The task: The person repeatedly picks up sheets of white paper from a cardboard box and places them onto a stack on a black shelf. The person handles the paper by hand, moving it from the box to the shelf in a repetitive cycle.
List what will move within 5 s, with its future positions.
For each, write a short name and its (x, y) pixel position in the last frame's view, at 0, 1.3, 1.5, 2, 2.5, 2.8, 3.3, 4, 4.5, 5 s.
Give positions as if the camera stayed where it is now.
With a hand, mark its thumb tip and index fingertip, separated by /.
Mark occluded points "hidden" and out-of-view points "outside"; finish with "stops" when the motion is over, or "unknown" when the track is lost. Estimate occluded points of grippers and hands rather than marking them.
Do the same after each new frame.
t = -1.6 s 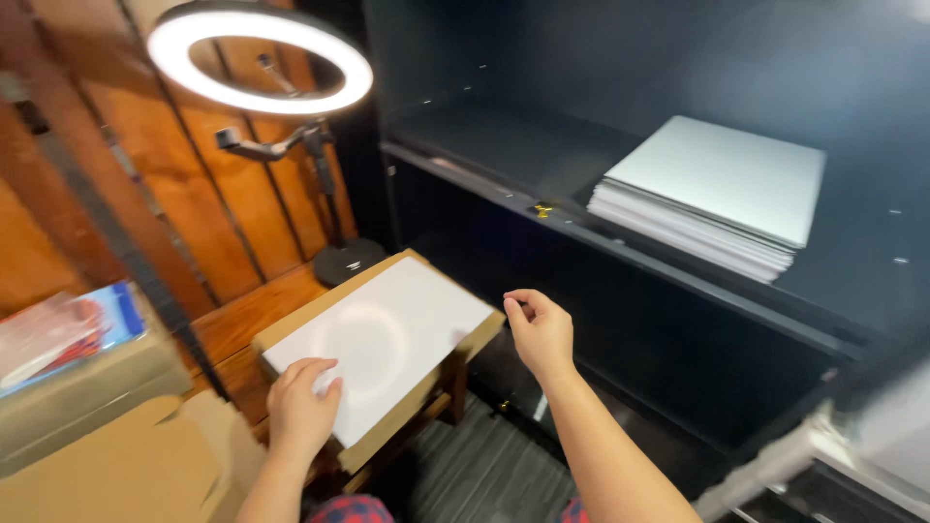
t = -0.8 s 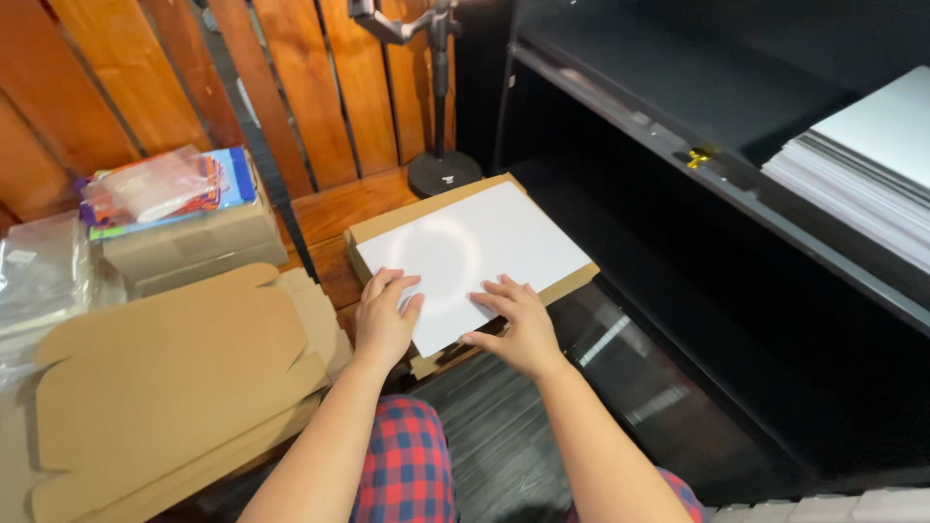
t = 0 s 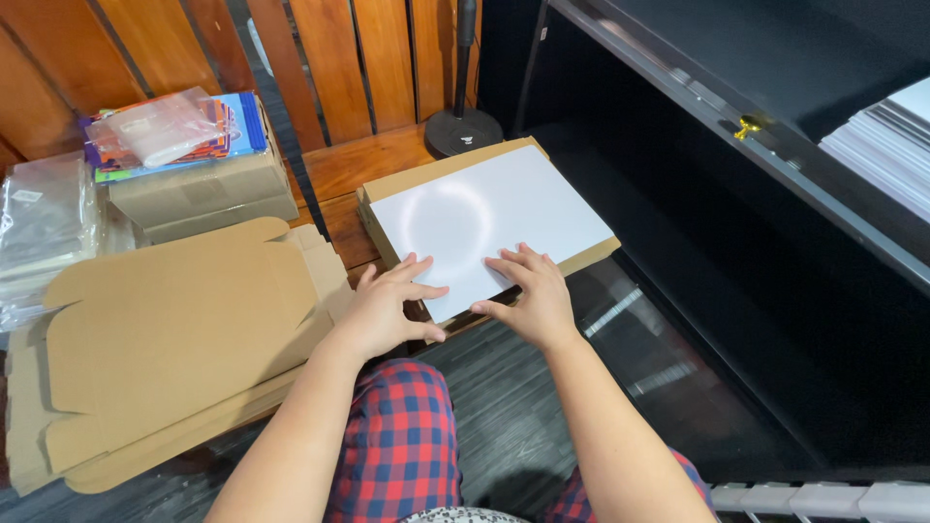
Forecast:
white glossy paper sheet: (490, 225) (491, 219) (491, 224) (497, 235) (528, 236) (535, 233) (539, 228) (563, 144) (851, 46) outside
left hand: (449, 340)/(447, 293) (435, 270)/(438, 286) (420, 242)/(426, 257) (406, 230)/(412, 253) (440, 272)/(432, 259) (471, 288)/(459, 268) (484, 278)/(466, 261) (500, 213)/(476, 158) (720, 83)/(704, 46) outside
right hand: (468, 311)/(487, 262) (447, 281)/(448, 297) (442, 291)/(450, 306) (492, 321)/(494, 327) (590, 313)/(588, 315) (610, 296)/(614, 284) (613, 287)/(621, 273) (673, 211)/(688, 183) outside outside

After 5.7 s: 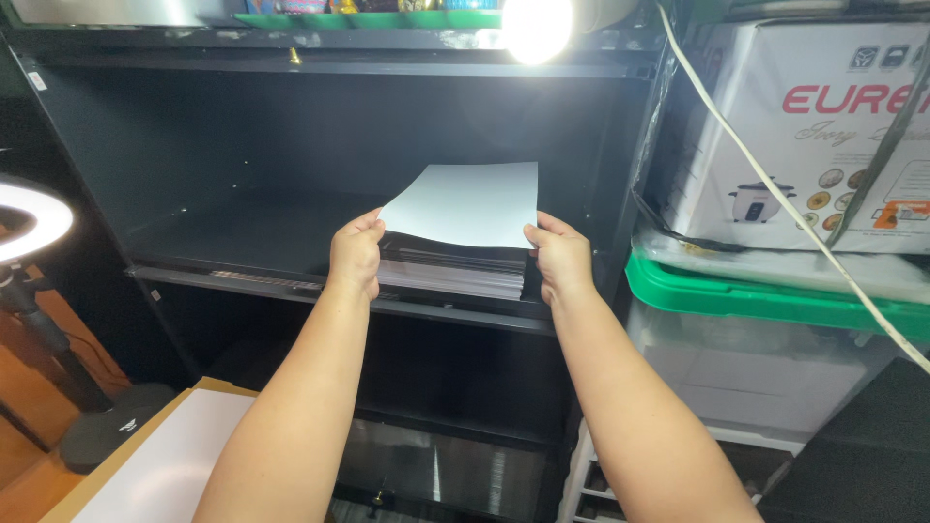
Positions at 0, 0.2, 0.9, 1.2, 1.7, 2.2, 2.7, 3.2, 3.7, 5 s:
white glossy paper sheet: (468, 203) (464, 205) (466, 213) (466, 215) (464, 215) (441, 221) stops
left hand: (382, 219)/(385, 209) (383, 219)/(385, 210) (385, 238)/(382, 233) (383, 239)/(380, 234) (377, 294)/(384, 244) (369, 305)/(382, 249) (306, 418)/(299, 389) outside outside outside
right hand: (524, 225)/(531, 213) (521, 229)/(530, 216) (519, 241)/(527, 232) (518, 245)/(530, 230) (517, 281)/(516, 259) (503, 301)/(519, 261) (440, 356)/(463, 305) (277, 488)/(283, 430) outside outside

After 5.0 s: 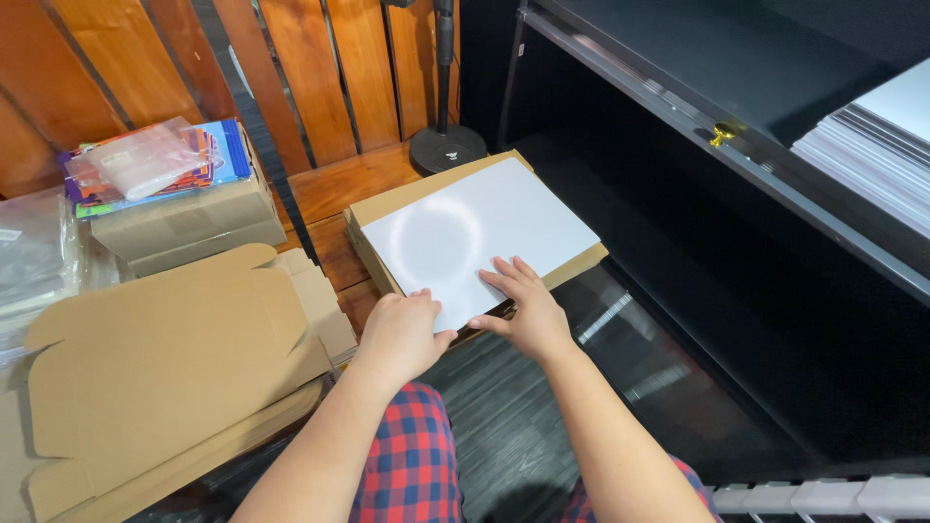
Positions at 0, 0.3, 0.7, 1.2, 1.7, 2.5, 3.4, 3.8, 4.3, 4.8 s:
white glossy paper sheet: (480, 235) (477, 236) (480, 231) (479, 234) (480, 237) (514, 229) (518, 225) (519, 225) (536, 150) (792, 37)
left hand: (448, 338)/(436, 311) (444, 335)/(433, 324) (449, 293)/(420, 290) (406, 239)/(409, 251) (390, 225)/(377, 228) (436, 278)/(434, 265) (454, 269)/(440, 259) (457, 264)/(446, 246) (461, 226)/(449, 174) (650, 93)/(646, 56)
right hand: (468, 326)/(481, 274) (467, 320)/(481, 275) (490, 291)/(476, 309) (454, 300)/(458, 306) (476, 317)/(474, 322) (579, 284)/(580, 287) (580, 284)/(592, 277) (583, 280)/(597, 265) (624, 220)/(638, 193) (919, 144)/outside

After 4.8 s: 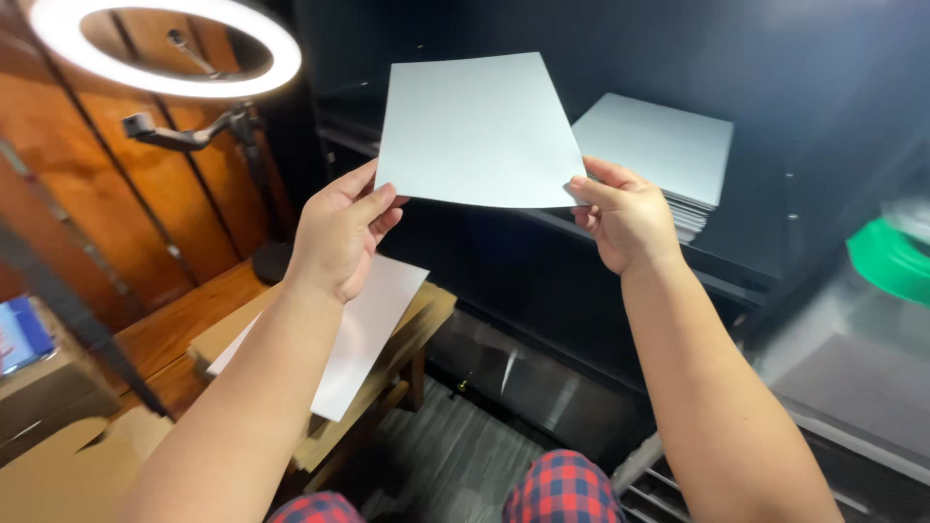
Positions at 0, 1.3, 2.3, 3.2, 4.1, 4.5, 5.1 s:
white glossy paper sheet: (475, 132) (647, 133) (642, 142) stops
left hand: (392, 188)/(387, 162) (570, 130)/(565, 121) (559, 146)/(554, 140) (589, 195)/(601, 162) (536, 245)/(535, 198) (332, 358)/(324, 343) (308, 402)/(306, 384)
right hand: (571, 180)/(583, 157) (713, 173)/(727, 164) (710, 183)/(724, 180) (680, 225)/(689, 194) (657, 242)/(682, 197) (503, 292)/(499, 283) (346, 436)/(341, 379)

